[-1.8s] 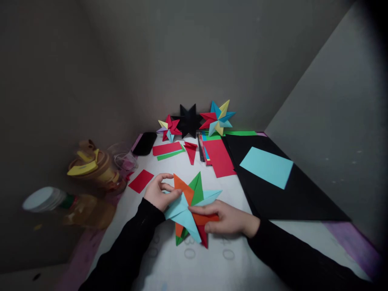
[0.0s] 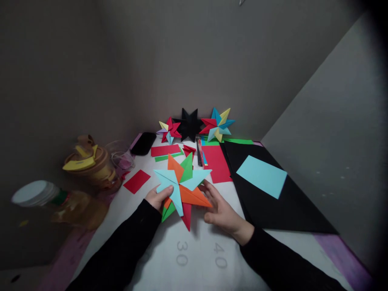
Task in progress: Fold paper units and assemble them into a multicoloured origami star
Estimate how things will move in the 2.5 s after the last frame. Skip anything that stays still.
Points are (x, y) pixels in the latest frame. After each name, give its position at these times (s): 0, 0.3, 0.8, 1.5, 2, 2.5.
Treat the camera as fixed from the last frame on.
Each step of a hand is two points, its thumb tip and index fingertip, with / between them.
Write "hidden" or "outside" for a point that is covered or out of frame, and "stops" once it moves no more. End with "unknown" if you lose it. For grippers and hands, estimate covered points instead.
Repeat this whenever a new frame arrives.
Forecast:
blue, orange and green origami star: (179, 184) (187, 191) (188, 190) (188, 213) (182, 216) (181, 214)
left hand: (175, 187)/(175, 185) (183, 194)/(185, 192) (184, 194)/(180, 188) (174, 228)/(177, 203) (183, 235)/(183, 206) (183, 229)/(183, 203)
right hand: (209, 219)/(201, 178) (219, 228)/(220, 170) (199, 200)/(193, 188) (196, 219)/(190, 206) (200, 200)/(202, 193) (198, 205)/(197, 190)

